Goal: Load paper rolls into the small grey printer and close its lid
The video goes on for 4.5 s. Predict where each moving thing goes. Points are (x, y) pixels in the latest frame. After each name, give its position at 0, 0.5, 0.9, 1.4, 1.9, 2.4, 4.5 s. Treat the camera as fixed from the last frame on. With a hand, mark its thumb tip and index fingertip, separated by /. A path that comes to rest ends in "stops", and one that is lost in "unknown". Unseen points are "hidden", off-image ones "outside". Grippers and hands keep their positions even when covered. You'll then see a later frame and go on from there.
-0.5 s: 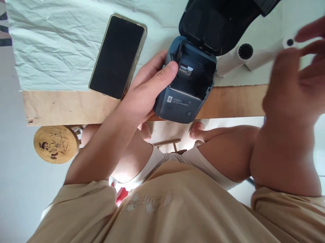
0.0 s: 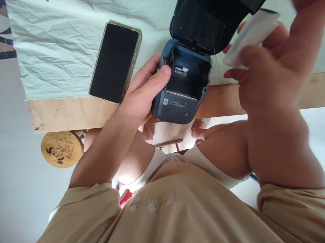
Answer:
thin paper roll with wide black core: (251, 37) (197, 64) (191, 67) (179, 85) (184, 88) (177, 113) (191, 80)
left hand: (162, 56)/(185, 57) (161, 52)/(187, 55) (177, 63)/(191, 61) (174, 79)/(182, 59) (181, 96)/(174, 45) (171, 93)/(173, 49) (171, 56)/(183, 68)
right hand: (241, 54)/outside (202, 83)/(194, 60) (199, 79)/(197, 78) (183, 104)/(189, 106) unknown

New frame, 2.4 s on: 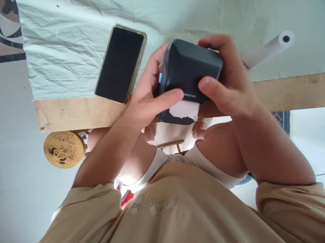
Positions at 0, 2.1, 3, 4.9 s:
small grey printer: (188, 80) (188, 77) (179, 72) (179, 75)
thin paper roll with wide black core: (184, 110) (191, 80) (256, 32) hidden
white paper roll with narrow core: (269, 49) hidden hidden (196, 62)
left hand: (177, 92)/(179, 50) (178, 57)/(188, 68) (150, 40)/(184, 53) (160, 53)/(183, 59)
right hand: (200, 86)/(198, 51) (253, 33)/(247, 35) (235, 41)/(231, 36) (193, 75)/(196, 55)

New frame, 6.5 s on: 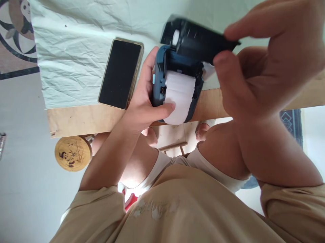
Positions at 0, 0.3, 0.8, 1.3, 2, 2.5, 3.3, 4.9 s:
thin paper roll with wide black core: (209, 70) (209, 70) (209, 70) (209, 70) (209, 70) (209, 70) (209, 70) (202, 59)
white paper roll with narrow core: (179, 93) (178, 104) (178, 108) (173, 113) (171, 111) (180, 95) (278, 24) hidden
left hand: (175, 109)/(166, 49) (177, 104)/(160, 42) (171, 111)/(160, 49) (173, 84)/(174, 72) (146, 57)/(163, 79) (163, 65)/(183, 66) (148, 54)/(174, 63) (158, 59)/(178, 64)

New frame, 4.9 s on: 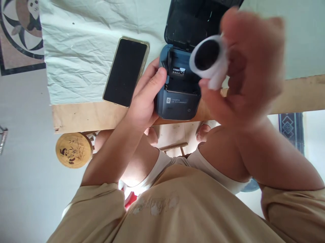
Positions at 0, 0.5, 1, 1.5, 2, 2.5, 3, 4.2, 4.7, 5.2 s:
small grey printer: (179, 82) (181, 84) (181, 82) (182, 83) (184, 82) (183, 83) (183, 82) (183, 83) (185, 86) (189, 90)
thin paper roll with wide black core: (209, 59) (185, 82) (183, 90) (185, 93) (182, 111) (180, 111) (181, 110) (176, 112) (187, 91) (187, 94)
left hand: (166, 58)/(185, 63) (159, 70)/(178, 66) (179, 104)/(173, 58) (179, 104)/(174, 57) (172, 92)/(172, 59) (176, 82)/(177, 71) (178, 81)/(179, 69) (155, 63)/(165, 83) (168, 66)/(187, 63) (174, 79)/(191, 66)
right hand: (210, 80)/(201, 50) (195, 93)/(195, 97) (195, 93)/(193, 88) (230, 53)/(217, 43) (191, 91)/(196, 49) (185, 101)/(191, 54) (185, 98)/(191, 51) (184, 109)/(192, 48) (248, 43)/(246, 49) (201, 78)/(199, 80)

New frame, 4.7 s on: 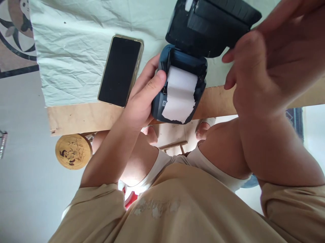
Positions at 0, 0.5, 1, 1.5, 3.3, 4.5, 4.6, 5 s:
small grey printer: (179, 84) (183, 88) (183, 90) (178, 82) (176, 83) (179, 83) (180, 79) (177, 80)
thin paper roll with wide black core: (181, 89) (181, 92) (188, 94) (252, 52) (211, 75) stops
white paper roll with narrow core: (262, 51) (262, 51) (262, 51) hidden hidden (181, 93) (181, 96) (176, 112)
left hand: (160, 64)/(180, 60) (166, 77)/(185, 63) (166, 67)/(187, 66) (153, 58)/(178, 60) (156, 54)/(177, 60) (171, 116)/(161, 48) (173, 105)/(163, 49) (175, 89)/(172, 66)
right hand: (242, 36)/(240, 43) (195, 75)/(194, 78) (192, 99)/(201, 80) (225, 75)/(236, 57) unknown

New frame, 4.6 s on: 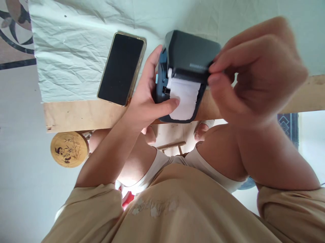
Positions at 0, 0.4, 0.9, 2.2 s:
small grey printer: (183, 80) (180, 81) (188, 88) hidden
white paper roll with narrow core: (183, 97) (180, 116) (195, 125) hidden
left hand: (174, 106)/(167, 49) (178, 90)/(176, 66) (190, 97)/(185, 75) unknown
right hand: (206, 84)/(204, 83) (194, 98)/(188, 100) (225, 98)/(207, 91) (235, 120)/(216, 111)

